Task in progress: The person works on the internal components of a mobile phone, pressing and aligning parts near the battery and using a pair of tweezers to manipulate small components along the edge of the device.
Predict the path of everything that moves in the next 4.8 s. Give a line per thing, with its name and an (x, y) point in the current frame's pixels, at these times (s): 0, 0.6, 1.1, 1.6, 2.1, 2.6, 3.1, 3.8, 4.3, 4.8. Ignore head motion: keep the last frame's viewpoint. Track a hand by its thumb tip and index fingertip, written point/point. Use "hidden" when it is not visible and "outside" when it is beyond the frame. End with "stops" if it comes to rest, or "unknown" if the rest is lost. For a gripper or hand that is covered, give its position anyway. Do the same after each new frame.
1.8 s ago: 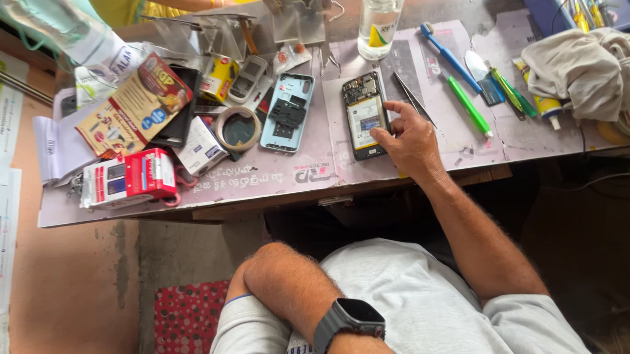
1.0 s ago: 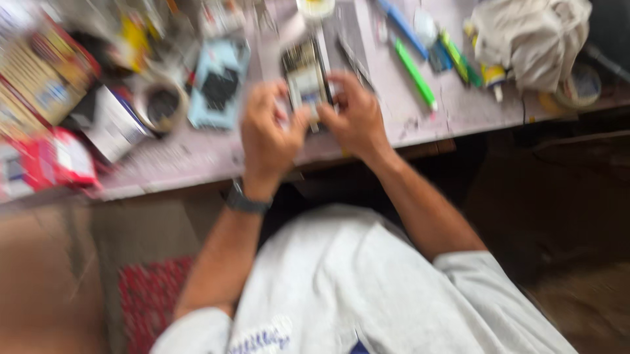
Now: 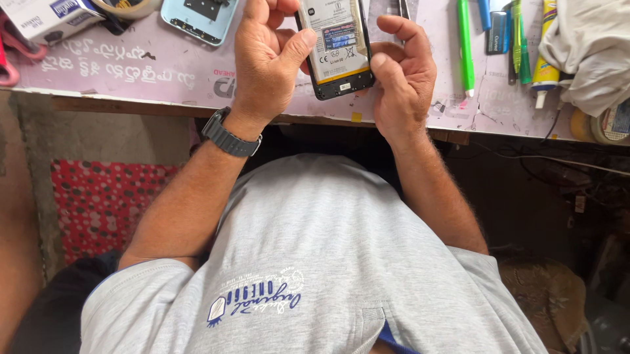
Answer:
opened smartphone with exposed battery: (333, 28) (323, 11) (325, 15) (345, 27) (341, 26) (338, 2) outside outside outside outside
left hand: (310, 31)/(295, 4) (302, 24)/outside (301, 20)/outside (318, 46)/outside (319, 21)/outside outside outside outside outside outside
right hand: (374, 58)/(382, 21) (363, 51)/(369, 19) (373, 46)/(377, 15) (358, 35)/(353, 14) (352, 25)/(348, 1) outside outside outside outside outside

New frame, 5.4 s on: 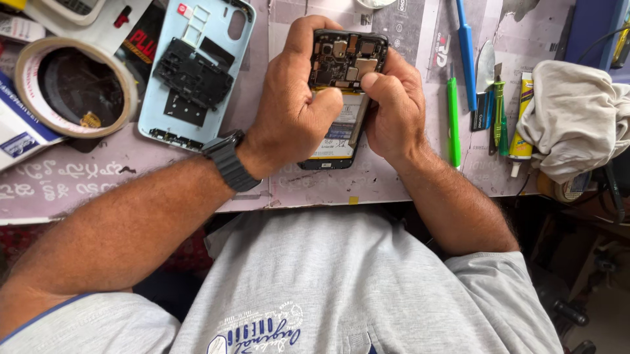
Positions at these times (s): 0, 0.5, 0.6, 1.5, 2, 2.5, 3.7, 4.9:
opened smartphone with exposed battery: (341, 101) (340, 108) (338, 103) (345, 106) (338, 118) (333, 111) (336, 111) (347, 90)
left hand: (325, 91)/(331, 40) (322, 95)/(332, 42) (320, 95)/(332, 46) (321, 95)/(342, 42) (318, 105)/(331, 95) (308, 93)/(301, 119) (329, 83)/(310, 106) (341, 82)/(351, 46)
right hand: (372, 83)/(352, 54) (374, 74)/(359, 47) (374, 73)/(360, 44) (378, 69)/(367, 46) (376, 78)/(371, 73) (376, 72)/(381, 82) (391, 75)/(400, 86) (410, 83)/(413, 62)

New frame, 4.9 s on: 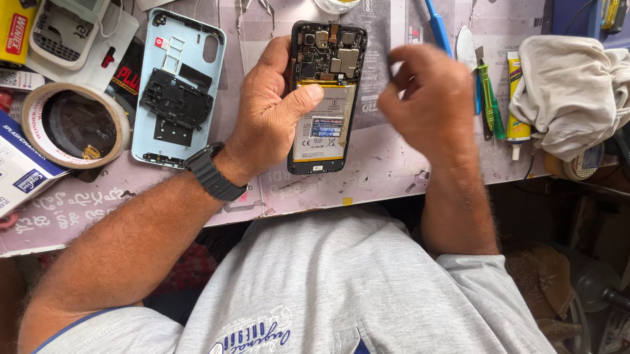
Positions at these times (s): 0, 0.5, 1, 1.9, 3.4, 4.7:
opened smartphone with exposed battery: (324, 98) (320, 102) (327, 103) (338, 113) (320, 129) (332, 136)
left hand: (316, 91)/(321, 54) (308, 90)/(315, 62) (313, 97)/(320, 62) (331, 91)/(331, 74) (333, 95)/(320, 89) (332, 129)/(324, 110)
right hand: (393, 79)/(393, 57) (379, 89)/(392, 65) (347, 87)/(345, 77) (360, 97)/(358, 87) (346, 104)/(348, 101) (348, 131)/(356, 114)

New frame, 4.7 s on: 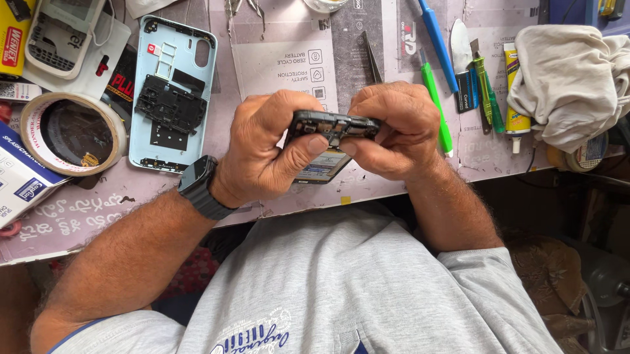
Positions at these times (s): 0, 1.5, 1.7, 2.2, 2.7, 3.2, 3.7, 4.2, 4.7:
left hand: (326, 142)/(319, 122) (318, 112)/(318, 107) (298, 112)/(317, 106) (308, 98)/(312, 105) (314, 97)/(327, 85) (295, 92)/(327, 86) (302, 91)/(328, 76) (311, 95)/(331, 68) (312, 100)/(332, 72)
right hand: (344, 140)/(352, 123) (347, 121)/(357, 110) (348, 121)/(355, 106) (348, 116)/(354, 105) (354, 99)/(359, 93) (358, 99)/(364, 95) stops

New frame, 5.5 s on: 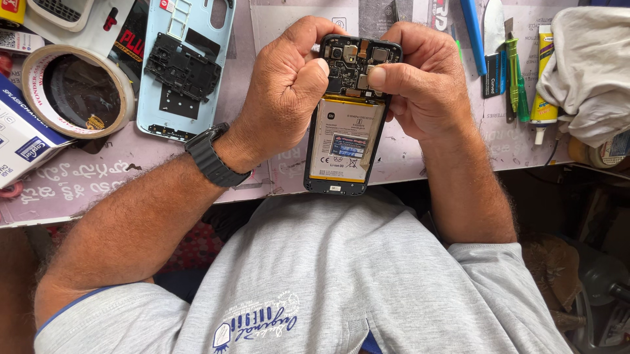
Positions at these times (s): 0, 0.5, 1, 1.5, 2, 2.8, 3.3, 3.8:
opened smartphone with exposed battery: (349, 115) (349, 117) (345, 115) (350, 97) (344, 54) (332, 55) (331, 72) (340, 75)
left hand: (321, 66)/(346, 47) (322, 63)/(345, 59) (322, 50)/(334, 59) (323, 41)/(335, 31) (286, 20)/outside (320, 41)/outside (319, 40)/outside (328, 41)/outside
right hand: (377, 71)/(385, 71) (376, 74)/(385, 74) (382, 58)/(372, 64) (358, 86)/(384, 1) (338, 121)/(387, 12) (312, 131)/(373, 23) (348, 35)/(343, 27) (359, 50)/(351, 27)

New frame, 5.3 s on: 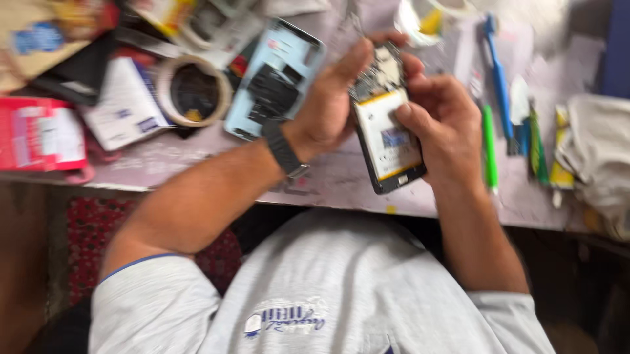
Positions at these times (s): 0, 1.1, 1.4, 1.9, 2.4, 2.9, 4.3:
opened smartphone with exposed battery: (385, 118) (391, 112) (390, 129) (383, 132) (377, 124) (394, 137) (379, 162)
metal tweezers: hidden (430, 103) (430, 103) (430, 103) (430, 103) (430, 103) (455, 145)
left hand: (361, 43)/(402, 38) (393, 115)/(400, 54) (363, 114)/(388, 99) (367, 118)/(377, 114) (367, 123)/(374, 114) (378, 122)/(382, 118) (353, 137)/(347, 140)
right hand: (402, 105)/(412, 84) (389, 153)/(404, 108) (390, 159)/(401, 117) (391, 161)/(392, 123) (384, 147)/(384, 127) (396, 121)/(397, 123) (438, 156)/(448, 135)

